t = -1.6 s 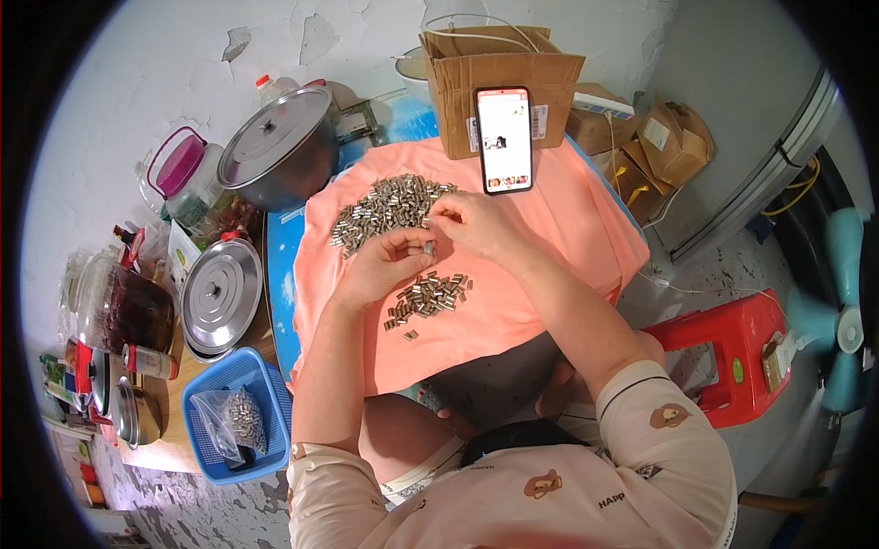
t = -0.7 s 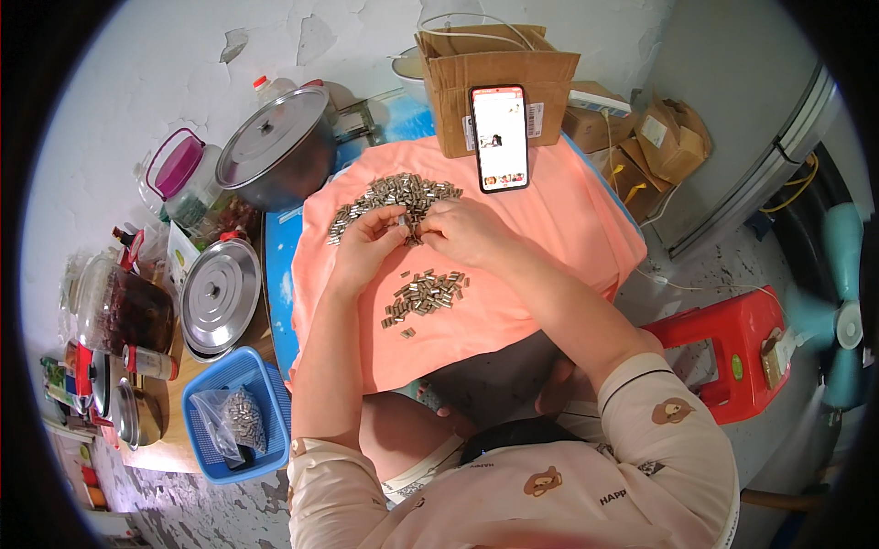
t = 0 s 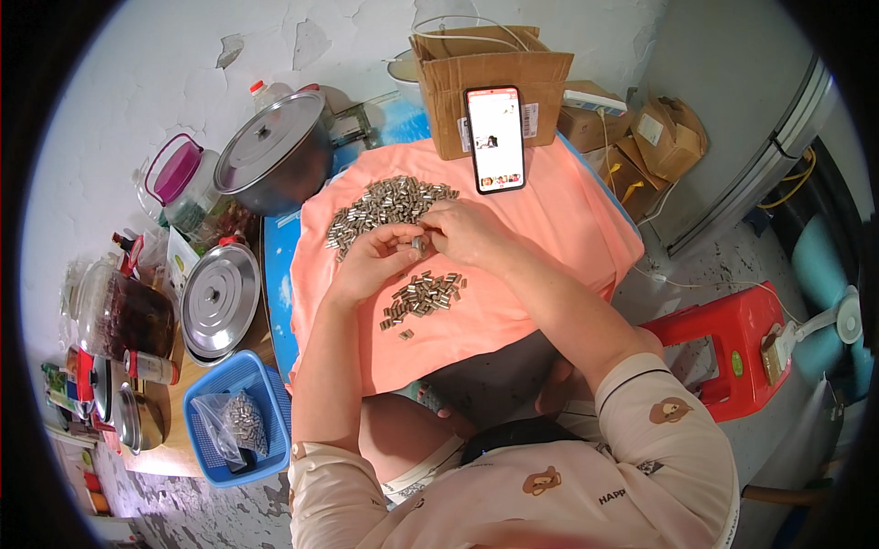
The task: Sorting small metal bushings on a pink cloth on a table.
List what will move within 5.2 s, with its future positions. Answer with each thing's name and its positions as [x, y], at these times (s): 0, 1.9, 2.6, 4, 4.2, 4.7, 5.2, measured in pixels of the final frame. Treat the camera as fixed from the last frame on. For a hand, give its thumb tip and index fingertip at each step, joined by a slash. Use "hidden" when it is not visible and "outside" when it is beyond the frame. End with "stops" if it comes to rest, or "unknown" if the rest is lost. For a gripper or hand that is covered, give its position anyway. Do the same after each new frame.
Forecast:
right hand: [433, 232]/[428, 229] [526, 166]/[518, 159] [525, 165]/[517, 153] [429, 237]/[431, 228] [428, 236]/[426, 226] [433, 237]/[430, 227] [433, 230]/[430, 221]

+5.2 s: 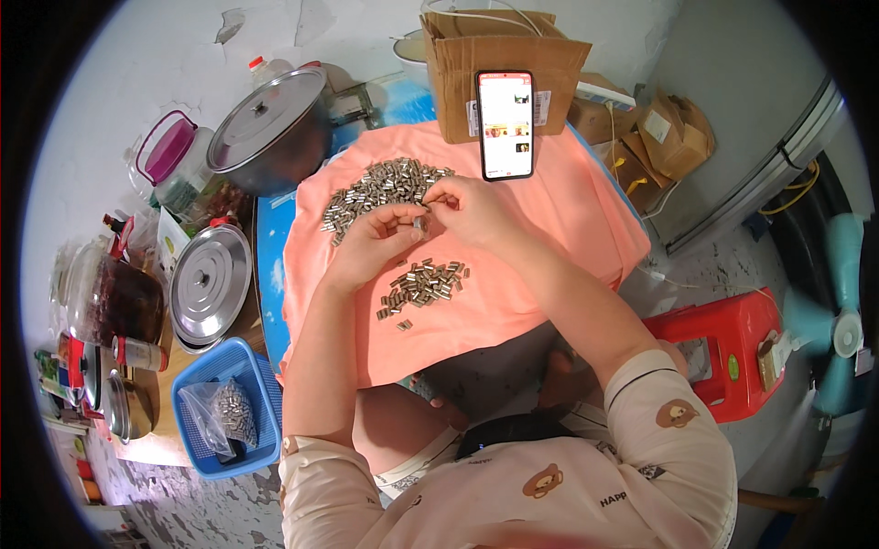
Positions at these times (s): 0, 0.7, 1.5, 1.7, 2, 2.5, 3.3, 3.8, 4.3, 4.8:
small silver metal piece: [419, 222] [417, 213] [414, 213] [414, 212] [416, 213] [416, 218] [435, 239] [426, 225] [418, 218] [412, 209]
left hand: [419, 231]/[425, 213] [413, 222]/[418, 202] [412, 221]/[416, 201] [412, 221]/[417, 200] [413, 222]/[419, 202] [416, 227]/[421, 206] [433, 252]/[440, 230] [425, 236]/[429, 217] [417, 228]/[421, 207] [410, 219]/[411, 198]

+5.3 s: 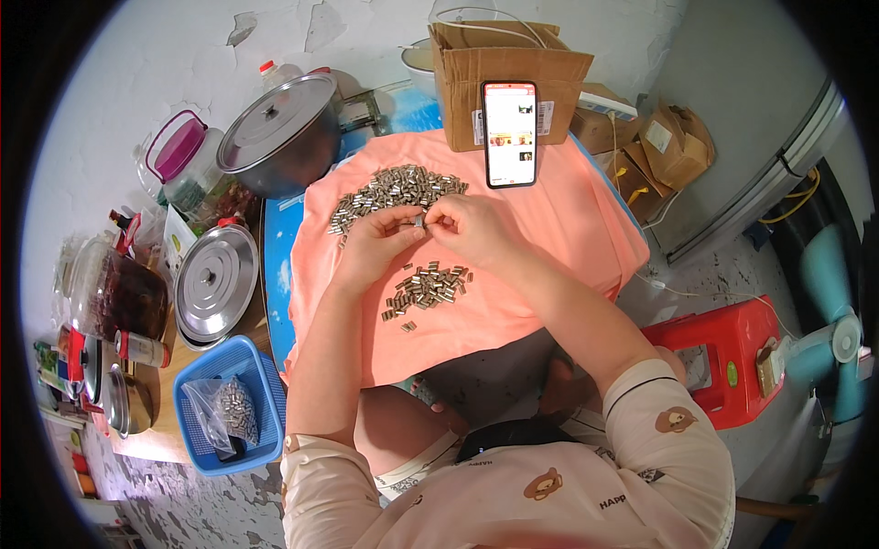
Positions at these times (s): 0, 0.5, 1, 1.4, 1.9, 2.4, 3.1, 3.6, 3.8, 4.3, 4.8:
right hand: [434, 225]/[436, 218] [433, 224]/[437, 218] [431, 224]/[430, 219] [434, 226]/[438, 221] [513, 185]/[509, 178] [540, 156]/[534, 150] [460, 205]/[451, 195] [442, 218]/[439, 211] [446, 216]/[442, 211] [443, 217]/[442, 210] [430, 225]/[429, 221]

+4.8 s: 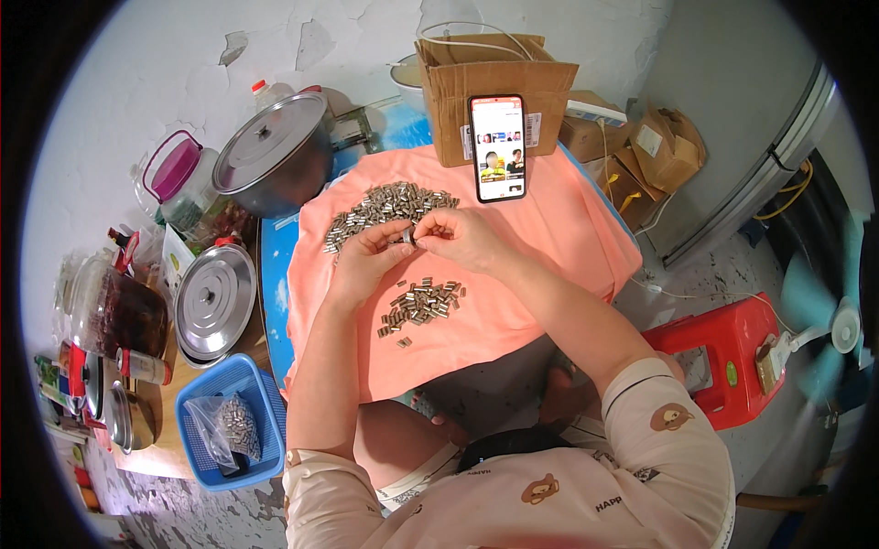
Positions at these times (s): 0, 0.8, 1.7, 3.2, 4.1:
small silver metal piece: [408, 236] [412, 240] [424, 257] [417, 241] [426, 259]
left hand: [408, 246]/[410, 224] [414, 250]/[417, 229] [423, 268]/[430, 248] [415, 251]/[419, 231] [427, 270]/[433, 251]
right hand: [421, 242]/[420, 238] [424, 241]/[426, 238] [433, 238]/[426, 230] [425, 241]/[424, 235] [515, 174]/[512, 170]

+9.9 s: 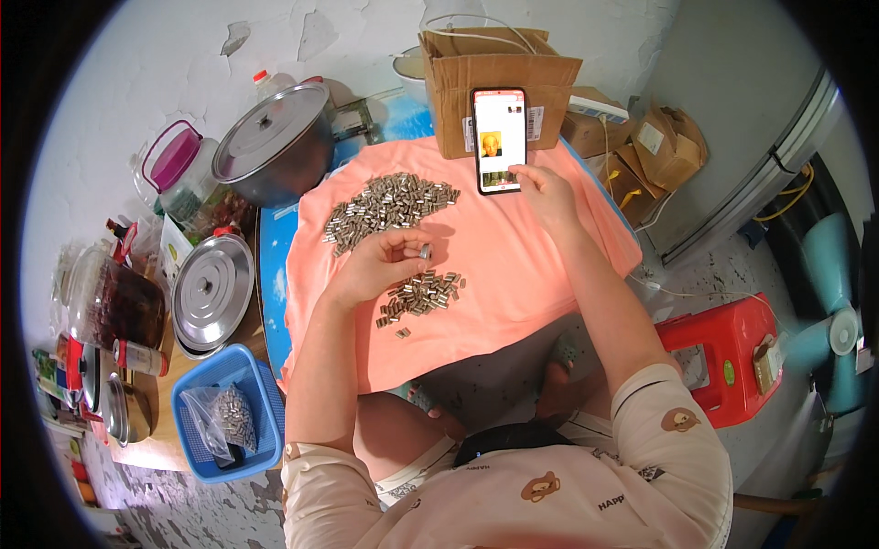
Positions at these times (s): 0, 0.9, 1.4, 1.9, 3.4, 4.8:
small silver metal piece: [426, 253] [425, 252] [424, 252] [425, 252] [407, 233] [403, 234]
left hand: [426, 264]/[434, 244] [426, 265]/[434, 245] [426, 264]/[434, 246] [426, 263]/[434, 244] [408, 244]/[412, 220] [407, 245]/[409, 223]
right hand: [520, 176]/[513, 168] [522, 175]/[516, 169] [522, 172]/[519, 152] [518, 175]/[514, 161] [416, 234]/[418, 224] [423, 212]/[424, 206]

